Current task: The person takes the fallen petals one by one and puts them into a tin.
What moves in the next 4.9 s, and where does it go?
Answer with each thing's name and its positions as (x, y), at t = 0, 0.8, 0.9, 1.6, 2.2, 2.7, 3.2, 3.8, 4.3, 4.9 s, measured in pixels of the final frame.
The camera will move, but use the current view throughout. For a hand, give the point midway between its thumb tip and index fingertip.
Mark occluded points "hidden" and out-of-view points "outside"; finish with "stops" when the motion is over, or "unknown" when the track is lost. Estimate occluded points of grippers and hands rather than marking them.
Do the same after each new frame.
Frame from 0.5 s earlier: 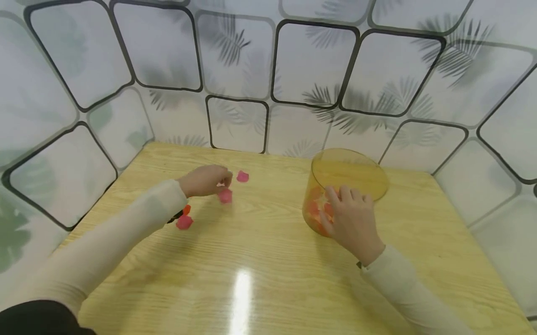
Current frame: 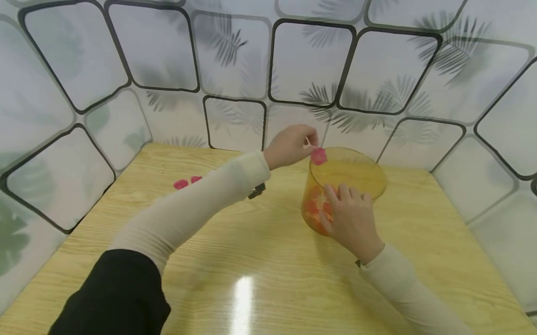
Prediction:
light pink petal: (217, 188) (217, 188) (217, 188) (217, 188) (217, 188) (217, 188) (221, 189) (255, 169) (293, 147) (346, 169)
left hand: (314, 149) (338, 167) (338, 168) (336, 158) (250, 184) (203, 195) (214, 190) (217, 181) (289, 147) (341, 164)

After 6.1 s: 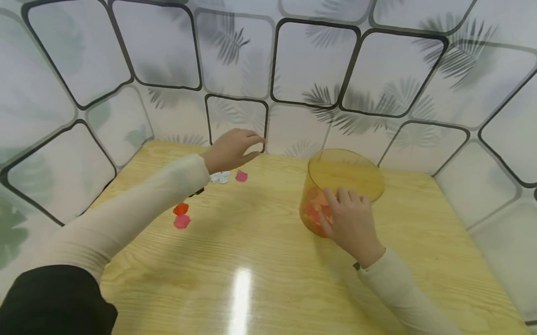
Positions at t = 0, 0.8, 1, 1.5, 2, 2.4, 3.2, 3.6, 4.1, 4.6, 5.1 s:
pink petal: (242, 176) (243, 176) (244, 176) (244, 174) (278, 146) (329, 160) hidden hidden hidden hidden hidden
left hand: (264, 150) (244, 177) (244, 177) (245, 176) (282, 151) (330, 163) (292, 150) (233, 165) (224, 177) (227, 177) (228, 175)

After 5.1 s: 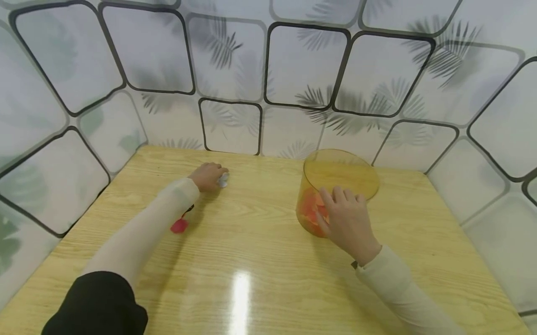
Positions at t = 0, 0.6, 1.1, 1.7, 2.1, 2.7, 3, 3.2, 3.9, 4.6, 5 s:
small white flower: (223, 181) (226, 184) (252, 155) (289, 189) (316, 214) stops
white petal: hidden hidden hidden (207, 180) (207, 180) (207, 180) (207, 180) (209, 179) (221, 165) (236, 148) (313, 154)
left hand: (224, 178) (223, 181) (252, 154) (324, 168) (316, 163) (227, 172) (210, 177) (212, 179) (212, 178) (239, 150) (312, 155)

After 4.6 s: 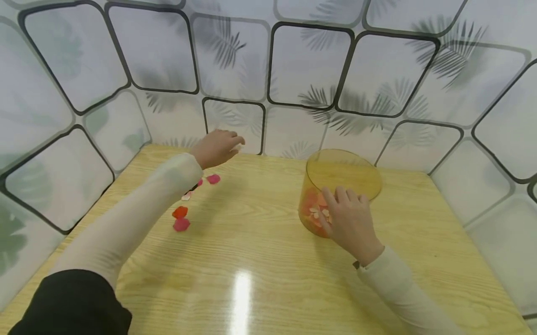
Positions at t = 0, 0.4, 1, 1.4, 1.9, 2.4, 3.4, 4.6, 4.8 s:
white petal: (239, 147) (316, 153) hidden hidden hidden hidden hidden hidden hidden
magenta petal: (200, 182) (200, 182) (200, 182) (200, 182) (200, 182) (196, 179) (198, 181) (223, 154) (265, 149)
left hand: (242, 149) (315, 154) (334, 168) (277, 166) (203, 174) (197, 182) (200, 183) (222, 155) (262, 149)

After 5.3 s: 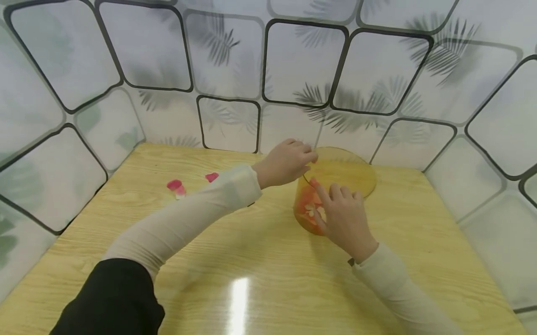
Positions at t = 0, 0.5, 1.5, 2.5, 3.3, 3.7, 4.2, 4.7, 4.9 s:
bright pink petal: (212, 177) (214, 177) (216, 177) (303, 163) hidden hidden hidden hidden hidden
left hand: (309, 165) (249, 162) (218, 179) (307, 164) (326, 177) (325, 173) (237, 203) (181, 224) (180, 223)

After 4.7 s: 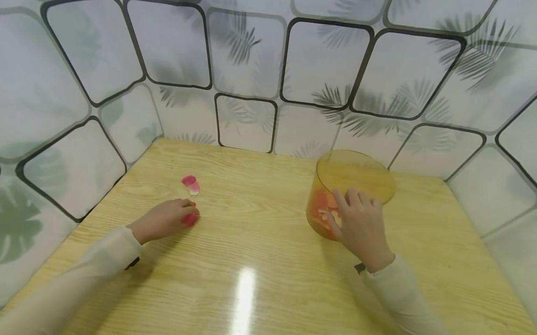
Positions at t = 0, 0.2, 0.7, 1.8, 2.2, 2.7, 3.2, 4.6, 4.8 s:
rose pink petal: (190, 220) (190, 218) (200, 210) hidden hidden hidden hidden hidden hidden
red petal: (192, 205) (192, 205) (192, 205) (192, 205) (192, 205) (192, 205) (188, 210) (352, 174) hidden
left hand: (194, 221) (194, 220) (205, 210) (335, 169) (306, 167) (213, 191) (191, 212) (355, 170) (359, 170)

